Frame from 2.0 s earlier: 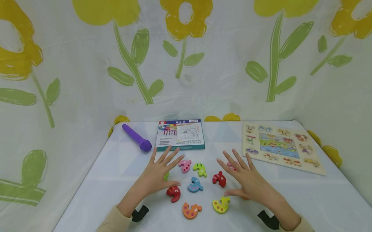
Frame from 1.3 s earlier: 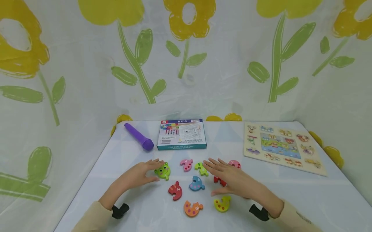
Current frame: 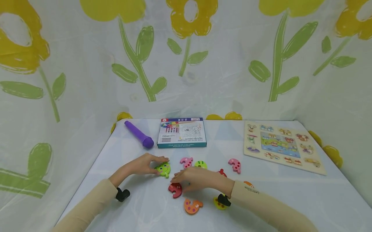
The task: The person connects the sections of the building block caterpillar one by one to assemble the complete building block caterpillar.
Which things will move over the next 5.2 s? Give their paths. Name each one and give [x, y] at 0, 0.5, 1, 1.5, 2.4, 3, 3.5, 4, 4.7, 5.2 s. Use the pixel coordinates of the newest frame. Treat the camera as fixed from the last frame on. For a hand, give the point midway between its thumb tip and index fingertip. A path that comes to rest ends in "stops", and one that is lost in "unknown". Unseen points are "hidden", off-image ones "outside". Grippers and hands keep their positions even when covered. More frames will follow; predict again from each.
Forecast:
red caterpillar block number 2: [176, 189] [176, 190] [177, 188] [179, 180] [176, 174] [176, 174] [175, 175] [173, 178] [173, 181] [173, 181]
left hand: [163, 169] [159, 170] [158, 172] [157, 174] [158, 176] [159, 176] [159, 176] [159, 174] [163, 175] [166, 175]
right hand: [175, 190] [173, 193] [175, 191] [175, 183] [172, 176] [172, 177] [171, 178] [172, 180] [181, 186] [191, 199]

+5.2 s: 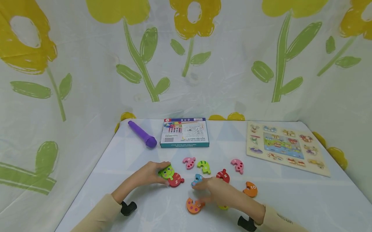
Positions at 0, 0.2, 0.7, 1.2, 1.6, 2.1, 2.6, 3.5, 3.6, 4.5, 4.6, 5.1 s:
red caterpillar block number 2: [176, 180] [175, 181] [175, 181] [174, 182] [173, 184] [173, 185] stops
orange caterpillar block with pink dots: [195, 206] [195, 206] [194, 206] [195, 209] [196, 208] [196, 207] [193, 209] [191, 206] [191, 204] [184, 194] [183, 193] [181, 191]
right hand: [193, 198] [195, 205] [197, 209] [197, 207] [196, 205] [202, 209] [193, 209] [188, 206] [188, 204] [181, 195] [181, 194] [179, 192]

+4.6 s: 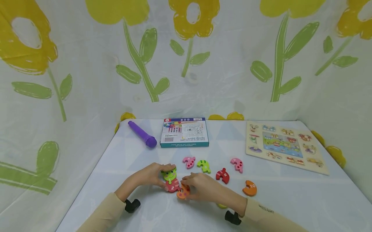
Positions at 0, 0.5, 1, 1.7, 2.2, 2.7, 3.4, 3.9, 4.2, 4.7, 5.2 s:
pink dotted caterpillar block: [189, 162] [189, 162] [189, 162] [189, 162] [189, 162] [189, 162] [190, 164] [190, 167] [190, 170] [187, 175] [186, 178]
right hand: [181, 193] [179, 191] [178, 192] [185, 180] [188, 169] [188, 164] [188, 167] [188, 170] [187, 174] [185, 178] [183, 180]

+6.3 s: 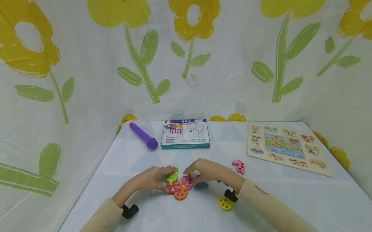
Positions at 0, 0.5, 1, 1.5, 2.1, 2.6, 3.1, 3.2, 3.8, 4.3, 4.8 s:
green striped caterpillar block: [205, 169] [205, 169] [205, 169] [205, 168] [204, 167] [197, 167] [191, 168] [191, 169] stops
right hand: [186, 182] [197, 181] [205, 176] [205, 172] [202, 171] [194, 171] [190, 172] [189, 173] [188, 175] stops

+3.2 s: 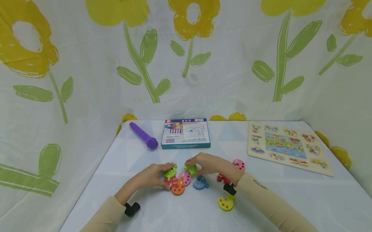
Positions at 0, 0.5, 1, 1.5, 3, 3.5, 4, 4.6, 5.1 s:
blue caterpillar block: [201, 183] [201, 183] [201, 183] [201, 183] [200, 183] [198, 182] [195, 176] stops
right hand: [189, 173] [188, 175] [187, 175] [186, 176] [199, 184] [198, 182] [195, 177] stops

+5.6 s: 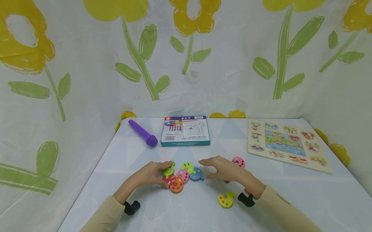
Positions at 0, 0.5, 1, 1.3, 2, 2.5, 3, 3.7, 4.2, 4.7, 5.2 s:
yellow dotted caterpillar block: [226, 200] [226, 200] [226, 200] [226, 200] [226, 200] [224, 201] [224, 202] [214, 195] [209, 189] [207, 186] [206, 186]
right hand: [201, 172] [210, 173] [217, 179] [221, 186] [226, 202] [224, 202] [221, 204] [212, 195] [207, 189] [205, 187] [204, 186]

